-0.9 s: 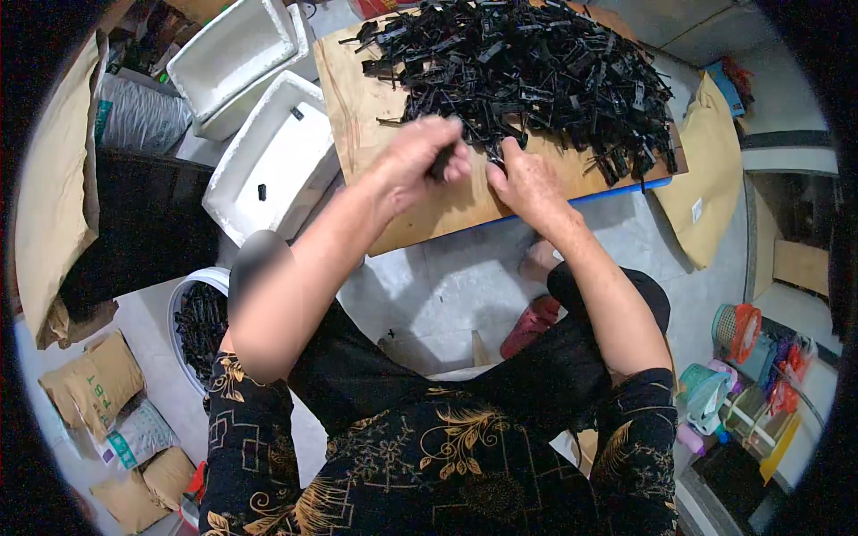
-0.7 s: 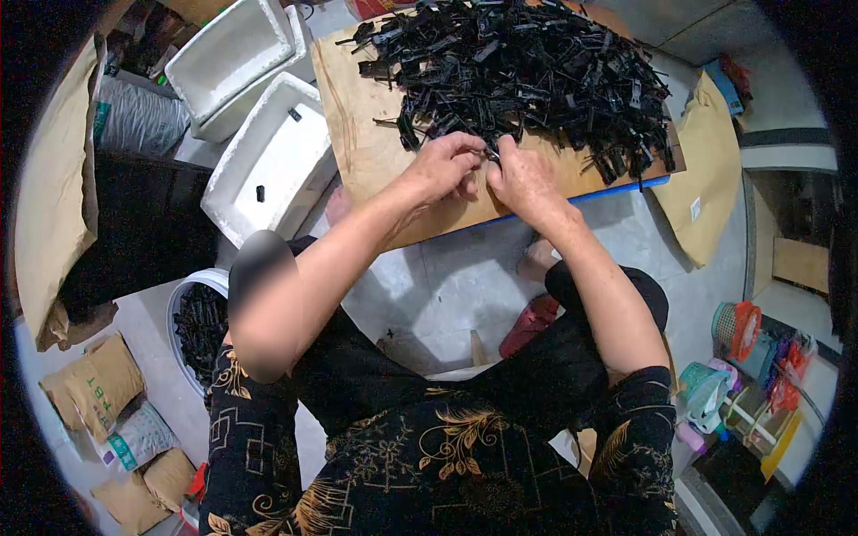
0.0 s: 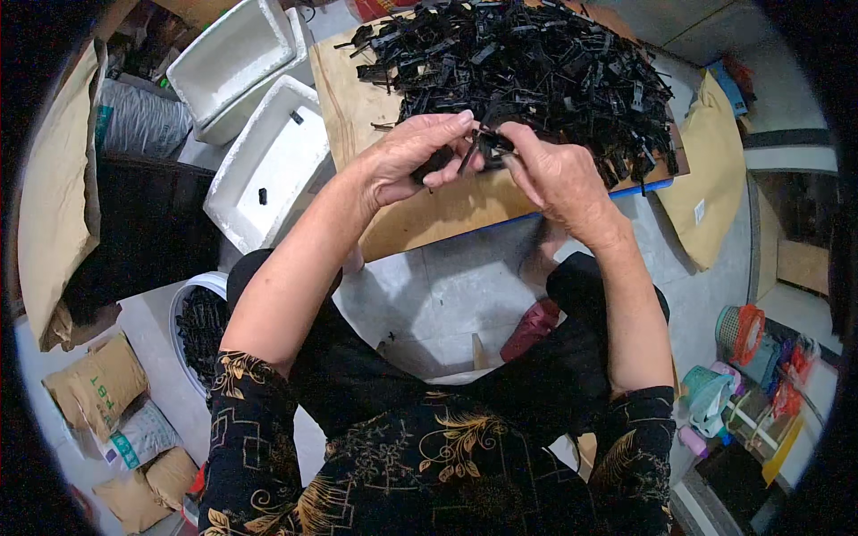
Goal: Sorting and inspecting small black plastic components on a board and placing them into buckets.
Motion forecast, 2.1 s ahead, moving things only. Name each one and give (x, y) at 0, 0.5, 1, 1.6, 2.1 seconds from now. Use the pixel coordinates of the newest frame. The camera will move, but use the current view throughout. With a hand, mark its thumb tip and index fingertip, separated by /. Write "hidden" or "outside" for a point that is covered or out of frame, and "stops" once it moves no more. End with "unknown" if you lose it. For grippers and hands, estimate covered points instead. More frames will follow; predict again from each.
handful of black plastic parts: (432, 163) (422, 184) hidden hidden (416, 138)
black plastic component with stem: (485, 142) (463, 173) (461, 136) (451, 129) hidden
left hand: (469, 113)/(485, 134) (466, 141)/(486, 161) (469, 153)/(470, 126) (453, 144)/(452, 112) (434, 90)/(440, 71)
right hand: (520, 160)/(512, 132) (504, 169)/(472, 142) (483, 141)/(474, 149) (463, 132)/(460, 142) (478, 113)/(461, 118)

